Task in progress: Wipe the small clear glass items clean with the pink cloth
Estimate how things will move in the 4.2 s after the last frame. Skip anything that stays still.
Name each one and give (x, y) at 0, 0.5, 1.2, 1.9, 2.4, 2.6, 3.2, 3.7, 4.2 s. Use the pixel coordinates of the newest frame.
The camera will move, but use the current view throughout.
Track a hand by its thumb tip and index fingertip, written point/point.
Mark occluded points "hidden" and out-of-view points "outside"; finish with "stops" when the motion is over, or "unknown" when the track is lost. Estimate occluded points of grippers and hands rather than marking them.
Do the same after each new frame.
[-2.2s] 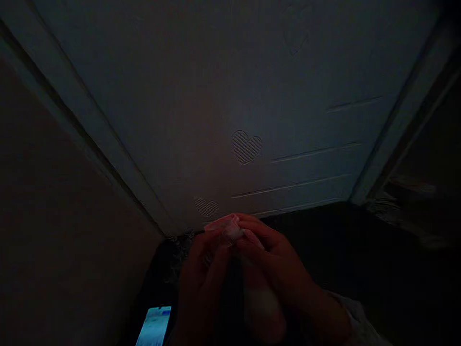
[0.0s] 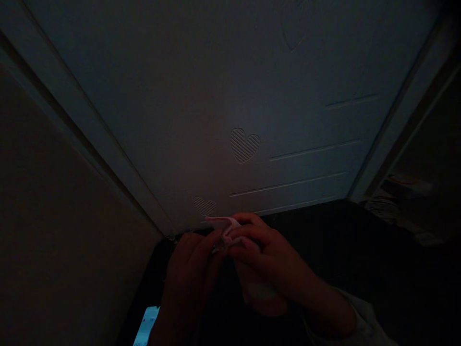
pink and white striped cloth: (252, 277) (249, 282) (258, 282) (255, 279) (254, 280) (253, 282) (259, 281) (255, 281) (260, 283)
left hand: (217, 245)/(224, 233) (217, 255)/(222, 246) (217, 255)/(209, 233) (207, 259)/(206, 244) (205, 244)/(212, 269) (205, 242)/(205, 275) (216, 253)/(212, 238) (209, 249)/(213, 273) (219, 258)/(218, 241)
right hand: (223, 252)/(219, 247) (219, 259)/(214, 257) (228, 239)/(223, 239) (231, 245)/(230, 245) (232, 245)/(230, 249) (228, 252)/(225, 246) (234, 244)/(226, 238) (231, 256)/(227, 247) (236, 243)/(233, 237)

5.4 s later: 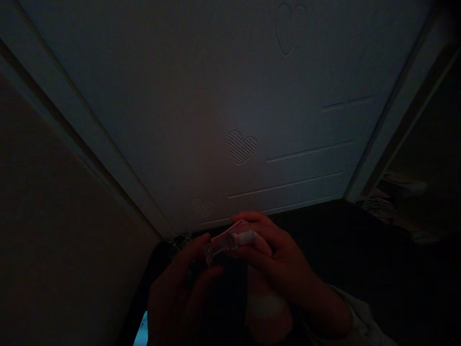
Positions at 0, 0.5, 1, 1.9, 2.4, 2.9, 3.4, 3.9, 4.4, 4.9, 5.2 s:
pink and white striped cloth: (259, 284) (255, 285) (260, 282) (260, 284) (260, 284) (258, 285) (265, 286) (268, 275) (270, 273) (269, 269) (267, 270)
small clear stemmed glass: (223, 246) (222, 250) (225, 248) (221, 251) (219, 251) (220, 252) (220, 253) (239, 258) (223, 252) (223, 247) (223, 245)
left hand: (212, 257)/(208, 239) (211, 251)/(214, 261) (214, 258)/(211, 244) (204, 246)/(209, 242) (210, 258)/(206, 246) (209, 252)/(210, 272) (211, 258)/(209, 258) (225, 271)/(224, 270) (217, 257)/(216, 259) (217, 257)/(214, 256) (219, 261)/(218, 258)
right hand: (232, 249)/(225, 241) (229, 253)/(226, 246) (232, 246)/(231, 241) (230, 251)/(227, 249) (230, 251)/(226, 245) (228, 257)/(224, 253) (232, 252)/(230, 251) (256, 206)/(237, 209) (265, 205)/(243, 216) (272, 206)/(251, 218) (270, 204)/(254, 222)

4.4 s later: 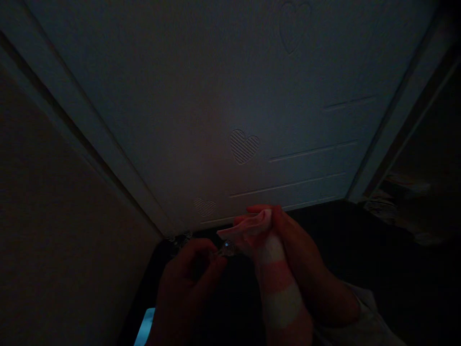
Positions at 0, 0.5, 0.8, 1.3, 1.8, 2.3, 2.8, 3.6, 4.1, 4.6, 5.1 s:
pink and white striped cloth: (274, 271) (273, 267) (271, 268) (257, 270) (259, 267) (262, 267) (267, 226) (253, 266) (254, 263) stops
small clear stemmed glass: (224, 250) (224, 244) (224, 242) (225, 243) (226, 249) (226, 252) (244, 267) (237, 262) (234, 265) (234, 264) (229, 262)
left hand: (218, 254)/(217, 257) (218, 254)/(215, 254) (220, 259)/(219, 256) (219, 258)/(219, 255) (220, 264)/(219, 260) (218, 256)/(215, 255) (231, 269)/(227, 274) (230, 265)/(229, 261) (232, 275)/(231, 270) (228, 277)/(225, 270) (225, 278)/(222, 267)
right hand: (269, 201)/(246, 213) (277, 201)/(254, 215) (274, 199)/(257, 219) (308, 205)/(248, 239) (241, 240)/(236, 204) (243, 233)/(258, 239) (259, 204)/(269, 217) (239, 245)/(227, 240) (235, 280)/(229, 263) (231, 280)/(233, 254) (237, 279)/(236, 265)

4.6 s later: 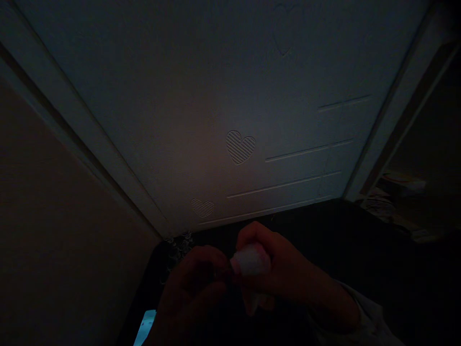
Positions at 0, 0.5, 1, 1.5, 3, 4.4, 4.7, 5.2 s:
pink and white striped cloth: (252, 263) (251, 263) (243, 254) (241, 256) (220, 244) (245, 260) (248, 260) (235, 265)
small clear stemmed glass: (232, 267) (228, 265) (222, 258) hidden hidden hidden hidden hidden
left hand: (227, 280)/(224, 274) (223, 281)/(221, 271) (228, 268)/(230, 248) (232, 268)/(239, 252) (207, 247)/(209, 236) (221, 267)/(236, 250) (223, 265)/(234, 248) (239, 260)/(224, 240)
right hand: (229, 283)/(231, 257) (235, 282)/(235, 268) (234, 256)/(240, 262) (239, 264)/(232, 256) (233, 255)/(232, 258) (234, 248)/(236, 267) (236, 249)/(249, 270) (233, 262)/(232, 270)

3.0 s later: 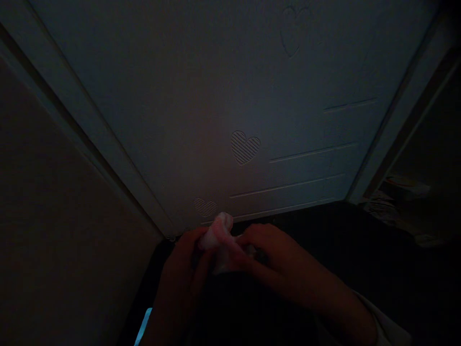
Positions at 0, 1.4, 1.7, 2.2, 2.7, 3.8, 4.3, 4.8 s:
pink and white striped cloth: (222, 242) (246, 258) (249, 258) (236, 263) (239, 272) (239, 293) (236, 295) (242, 292)
left hand: (209, 245)/(211, 235) (223, 264)/(238, 248) (224, 263)/(236, 246) (241, 258)/(226, 238) (233, 256)/(219, 235) (240, 282)/(230, 244) (235, 288)/(216, 251) (247, 286)/(222, 229)
right hand: (234, 253)/(233, 256) (236, 246)/(237, 265) (238, 247)/(250, 268) (234, 260)/(233, 268) (221, 323)/(217, 278) (238, 295)/(234, 300) (237, 297)/(228, 291) (233, 287)/(234, 275)

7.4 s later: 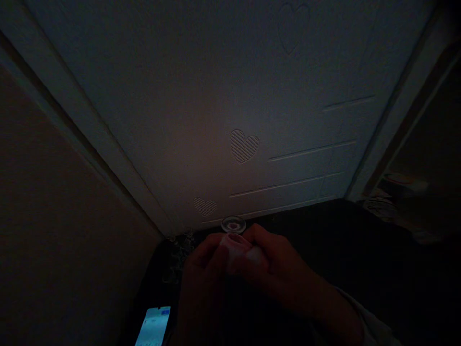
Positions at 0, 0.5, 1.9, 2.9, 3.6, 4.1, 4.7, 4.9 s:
pink and white striped cloth: (241, 253) (243, 253) (241, 253) (241, 248) (246, 258) (250, 255) (263, 235) (260, 234)
small clear stemmed glass: (234, 229) (238, 230) (250, 242) (224, 251) (229, 255) (229, 259) (219, 239) (222, 241)
left hand: (232, 239)/(237, 242) (232, 238)/(231, 244) (230, 231)/(240, 245) (221, 249)/(221, 255) (218, 250)/(215, 255) (221, 251)/(213, 260) (216, 248)/(210, 251) (217, 247)/(215, 242)
right hand: (228, 263)/(239, 262) (229, 259)/(237, 254) (230, 257)/(236, 247) (235, 254)/(226, 242) (234, 268)/(226, 252) (229, 269)/(231, 248) (242, 240)/(241, 232) (243, 242)/(239, 227)

